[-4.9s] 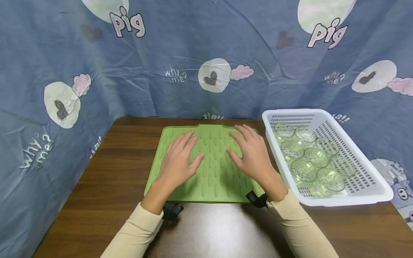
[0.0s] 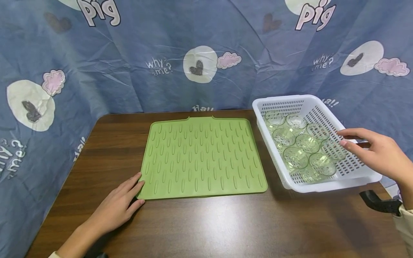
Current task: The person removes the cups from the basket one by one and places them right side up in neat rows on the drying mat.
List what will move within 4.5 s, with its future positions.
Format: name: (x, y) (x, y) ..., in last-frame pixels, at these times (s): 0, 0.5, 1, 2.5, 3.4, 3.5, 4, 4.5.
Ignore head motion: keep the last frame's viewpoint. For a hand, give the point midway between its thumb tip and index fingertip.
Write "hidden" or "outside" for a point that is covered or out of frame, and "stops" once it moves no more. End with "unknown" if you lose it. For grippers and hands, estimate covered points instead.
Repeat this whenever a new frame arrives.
right hand: (330, 138) (333, 139) (325, 141) (312, 160) (308, 163) stops

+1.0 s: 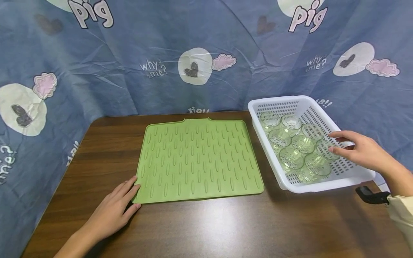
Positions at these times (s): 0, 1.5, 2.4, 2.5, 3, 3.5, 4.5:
right hand: (320, 142) (308, 160) (304, 163) stops

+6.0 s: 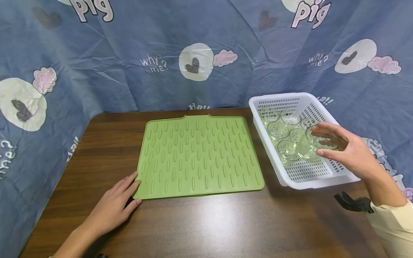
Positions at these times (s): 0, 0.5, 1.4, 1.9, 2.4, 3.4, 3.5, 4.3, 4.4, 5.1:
green glass cup: (317, 143) (293, 133) (259, 127) (238, 117) (209, 114) (193, 116) (189, 117) (159, 126) stops
right hand: (309, 138) (284, 129) (250, 125) (228, 115) (198, 112) (183, 110) (180, 111) (150, 120) stops

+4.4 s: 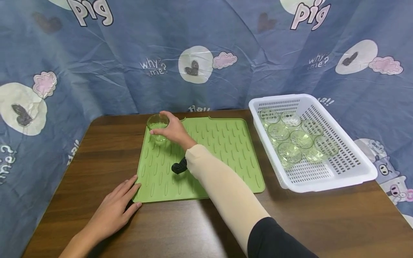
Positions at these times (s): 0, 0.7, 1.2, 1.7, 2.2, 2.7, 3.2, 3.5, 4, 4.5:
right hand: (149, 122) (149, 123) (150, 124) (150, 124) (149, 124) (149, 124) (152, 113) (155, 113) (153, 123) (150, 123)

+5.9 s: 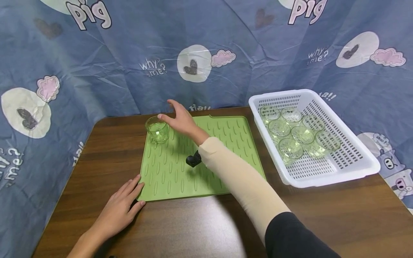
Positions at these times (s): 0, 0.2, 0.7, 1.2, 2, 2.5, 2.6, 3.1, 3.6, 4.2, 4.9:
green glass cup: (290, 151) (290, 151) (290, 151) (290, 151) (290, 151) (290, 151) (290, 151) (290, 150) (290, 151) (292, 155) (295, 158)
right hand: (158, 107) (165, 98) (191, 80) (265, 86) (293, 132) (286, 147) (285, 147) (283, 149) (283, 148) (283, 151) (282, 157)

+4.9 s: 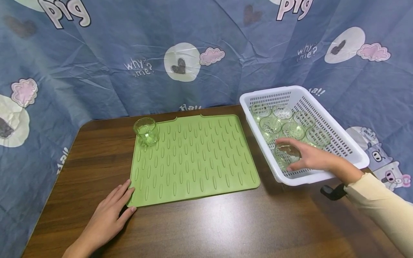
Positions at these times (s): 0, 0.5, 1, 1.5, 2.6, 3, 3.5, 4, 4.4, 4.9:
green glass cup: (286, 156) (286, 155) (283, 155) (284, 151) (314, 124) (294, 106) (264, 97) (233, 103) (216, 113) (205, 115)
right hand: (274, 155) (276, 155) (273, 154) (274, 150) (303, 122) (284, 104) (252, 96) (223, 100) (207, 111) (195, 113)

